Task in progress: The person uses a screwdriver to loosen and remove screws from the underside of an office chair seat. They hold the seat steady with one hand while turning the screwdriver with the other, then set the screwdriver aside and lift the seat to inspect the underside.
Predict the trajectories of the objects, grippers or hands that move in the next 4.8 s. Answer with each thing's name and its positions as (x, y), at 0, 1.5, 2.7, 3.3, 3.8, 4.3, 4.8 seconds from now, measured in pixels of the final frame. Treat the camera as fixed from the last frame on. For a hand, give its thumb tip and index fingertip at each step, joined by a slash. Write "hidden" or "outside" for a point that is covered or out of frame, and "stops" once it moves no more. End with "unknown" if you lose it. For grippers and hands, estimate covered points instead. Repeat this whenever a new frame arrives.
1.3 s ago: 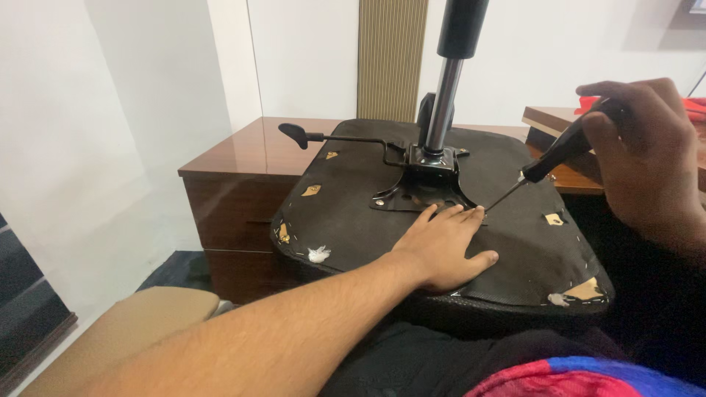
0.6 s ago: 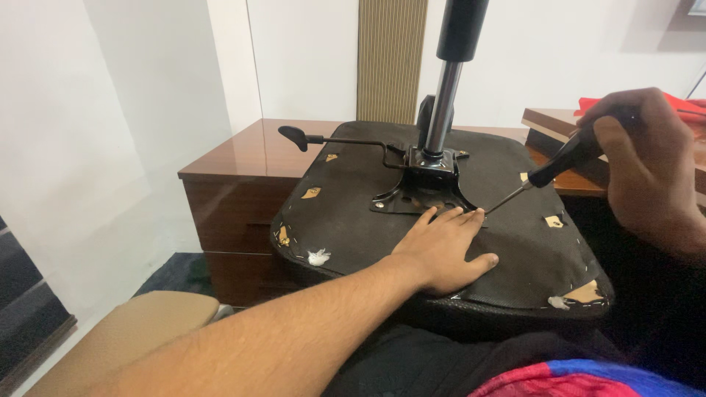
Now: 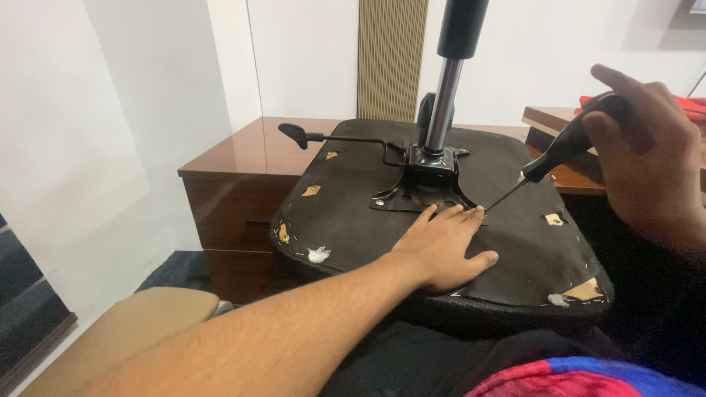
right hand: (595, 118)/(602, 78) (598, 118)/(601, 94) (602, 120)/(606, 100) (619, 109)/(602, 113) (600, 113)/(612, 79) (619, 110)/(597, 118) (599, 120)/(600, 94)

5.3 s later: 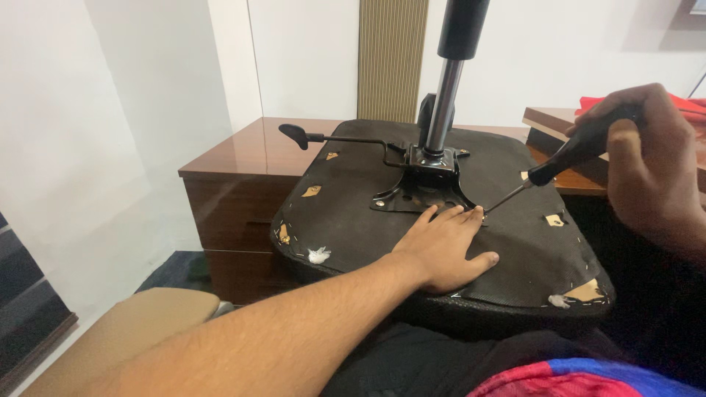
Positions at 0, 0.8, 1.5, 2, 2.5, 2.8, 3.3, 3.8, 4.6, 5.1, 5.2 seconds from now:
right hand: (618, 115)/(600, 107) (599, 114)/(612, 81) (620, 110)/(606, 113) (598, 116)/(608, 76) (613, 111)/(594, 128) (610, 105)/(596, 97) (612, 114)/(604, 100) (608, 107)/(602, 108) (626, 113)/(600, 114) (601, 115)/(600, 97) (598, 117)/(600, 90)

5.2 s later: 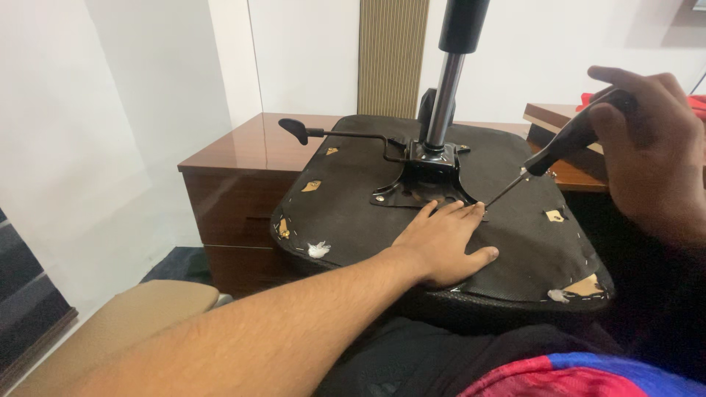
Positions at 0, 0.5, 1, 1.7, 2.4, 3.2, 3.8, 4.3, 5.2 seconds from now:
right hand: (602, 110)/(605, 83) (619, 103)/(603, 102) (609, 105)/(601, 110) (609, 112)/(607, 99) (608, 103)/(607, 79) (622, 98)/(604, 101) (606, 108)/(611, 73) (629, 107)/(607, 110) (604, 111)/(606, 86)

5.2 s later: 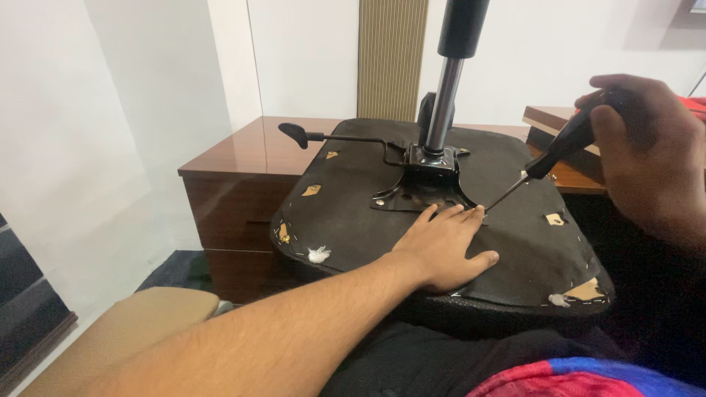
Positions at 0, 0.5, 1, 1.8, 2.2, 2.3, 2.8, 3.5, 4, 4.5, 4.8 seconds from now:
right hand: (601, 115)/(603, 90) (630, 97)/(604, 108) (605, 110)/(607, 75) (602, 115)/(596, 96) (603, 110)/(605, 79) (608, 109)/(602, 97) (622, 108)/(606, 109) (618, 108)/(604, 90) (613, 101)/(603, 101) (606, 108)/(611, 76) (625, 103)/(600, 115)

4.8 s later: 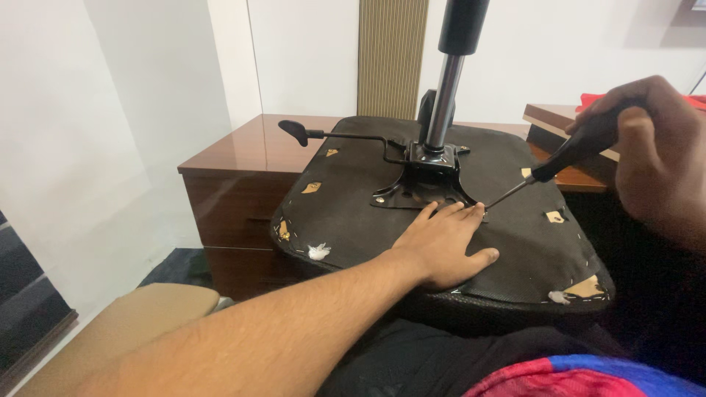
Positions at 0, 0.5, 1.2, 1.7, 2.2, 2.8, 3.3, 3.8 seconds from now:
right hand: (627, 99)/(602, 112) (579, 132)/(597, 113) (614, 106)/(602, 104) (600, 114)/(601, 112) (603, 108)/(614, 71) (625, 103)/(613, 107) (602, 109)/(605, 76) (617, 101)/(603, 101)

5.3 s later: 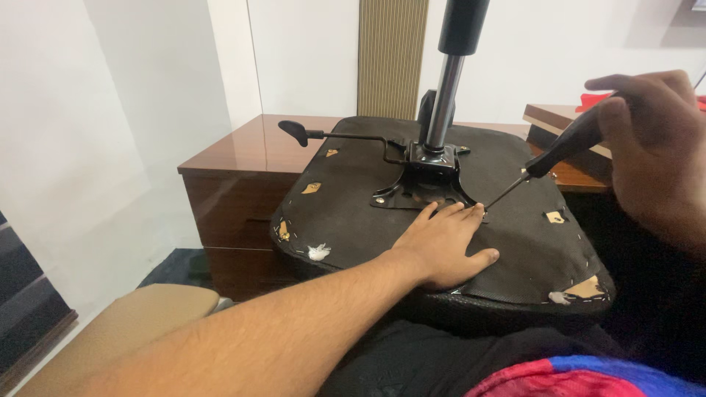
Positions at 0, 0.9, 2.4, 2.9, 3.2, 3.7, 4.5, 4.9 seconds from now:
right hand: (609, 104)/(601, 95) (621, 95)/(606, 99) (632, 98)/(606, 102) (609, 104)/(605, 79) (612, 105)/(615, 83) (639, 98)/(618, 105) (617, 102)/(611, 88) (612, 107)/(606, 102)

